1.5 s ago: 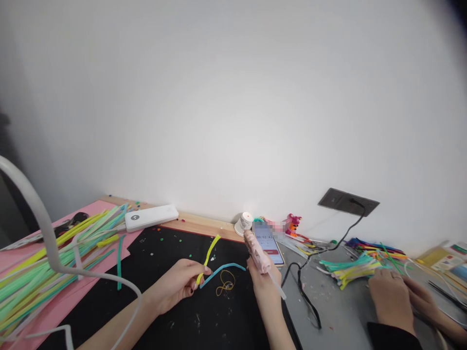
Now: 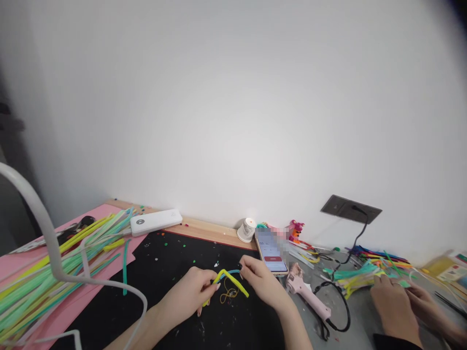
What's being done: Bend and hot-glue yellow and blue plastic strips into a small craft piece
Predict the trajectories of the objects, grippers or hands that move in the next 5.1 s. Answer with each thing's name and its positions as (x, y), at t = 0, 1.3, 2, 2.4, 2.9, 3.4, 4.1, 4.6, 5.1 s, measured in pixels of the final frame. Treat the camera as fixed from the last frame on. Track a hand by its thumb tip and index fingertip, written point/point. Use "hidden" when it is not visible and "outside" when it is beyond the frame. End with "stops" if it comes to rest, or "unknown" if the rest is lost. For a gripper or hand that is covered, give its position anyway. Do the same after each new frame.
yellow fuzzy strip (pipe cleaner): (225, 274) (223, 273) (221, 275) (220, 275) (219, 277) (217, 283) stops
left hand: (220, 283)/(210, 297) (219, 277)/(217, 290) (220, 270)/(214, 290) (217, 267)/(208, 284) (217, 268)/(211, 283) (215, 270)/(211, 284) (215, 275)/(212, 287) (216, 272)/(212, 286) (215, 275)/(212, 289)
right hand: (242, 265)/(247, 276) (231, 279)/(236, 293) (229, 281)/(234, 293) (229, 281)/(234, 293) (225, 278)/(229, 292) (222, 279)/(226, 291) (222, 280)/(225, 292) stops

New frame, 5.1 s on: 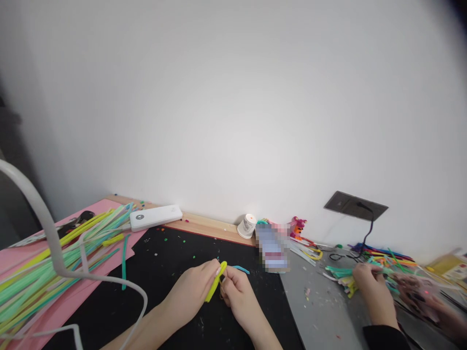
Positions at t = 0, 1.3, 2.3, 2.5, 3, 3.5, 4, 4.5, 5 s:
right hand: (222, 279)/(224, 289) (226, 270)/(229, 285) stops

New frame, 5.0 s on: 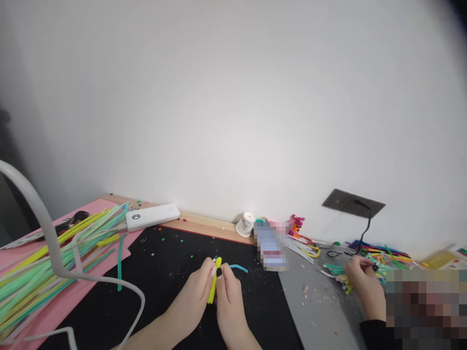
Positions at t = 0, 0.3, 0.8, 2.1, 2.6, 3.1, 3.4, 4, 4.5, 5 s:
yellow fuzzy strip (pipe cleaner): (214, 280) (215, 280) (211, 282) (222, 270) (220, 267) stops
left hand: (217, 268)/(213, 285) (218, 267)/(213, 283) (214, 263)/(209, 279) (215, 268)/(213, 271) (215, 271)/(225, 265) (216, 267)/(223, 262) (217, 267)/(223, 265) (215, 275)/(224, 271) (212, 270)/(221, 277) (215, 271)/(223, 261)
right hand: (221, 272)/(214, 289) (224, 271)/(219, 290) (221, 273)/(216, 289) (236, 258)/(225, 265) (224, 268)/(222, 264) (226, 270)/(221, 265) (224, 267)/(222, 266) (229, 265)/(226, 266) (227, 268)/(225, 266) (230, 263)/(227, 265)

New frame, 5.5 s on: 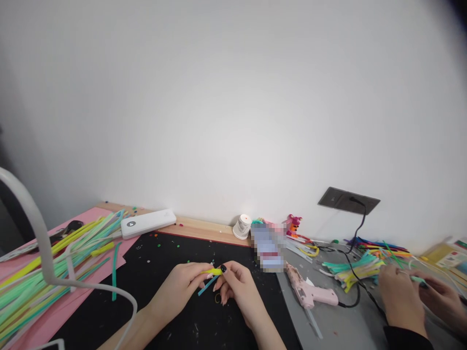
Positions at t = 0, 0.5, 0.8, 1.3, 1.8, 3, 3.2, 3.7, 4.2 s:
yellow fuzzy strip (pipe cleaner): (215, 272) (214, 277) (215, 279) (219, 275) (214, 279) (217, 276) (219, 276) (228, 277) (219, 279)
left hand: (208, 272)/(218, 273) (213, 279)/(222, 277) (213, 279)/(214, 290) (212, 276)/(218, 284) (213, 279)/(220, 287) (213, 276)/(217, 283) (213, 277)/(214, 293) (217, 280)/(218, 297) (216, 278)/(213, 296)
right hand: (223, 265)/(221, 273) (222, 267)/(225, 280) (220, 268)/(224, 280) (227, 263)/(224, 278) (221, 268)/(226, 286) (228, 266)/(233, 286) (223, 270)/(227, 286) (219, 272)/(225, 291) (226, 267)/(230, 288)

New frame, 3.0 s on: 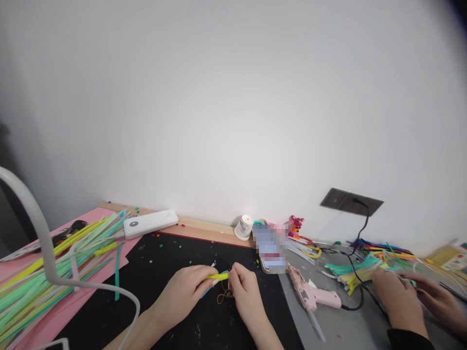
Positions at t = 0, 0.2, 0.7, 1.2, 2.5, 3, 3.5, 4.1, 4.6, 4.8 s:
yellow fuzzy strip (pipe cleaner): (219, 277) (221, 277) (231, 278) (222, 280) (207, 271) (204, 273) (209, 265) (214, 266) stops
pink hot glue gun: (309, 294) (309, 294) (309, 294) (309, 294) (309, 294) (302, 290) (324, 266) (248, 265) stops
left hand: (216, 277)/(219, 284) (215, 278)/(216, 294) (219, 281)/(221, 299) (218, 279)/(215, 297) (211, 256)/(210, 270) (210, 257)/(215, 266) (213, 261)/(217, 267) (215, 267)/(220, 268) stops
right hand: (231, 267)/(235, 288) (225, 271)/(230, 288) (222, 273)/(227, 292) (228, 268)/(232, 290) (254, 266)/(249, 268) (324, 305)/(305, 278) (321, 277)/(316, 274) (241, 272)/(235, 262) unknown

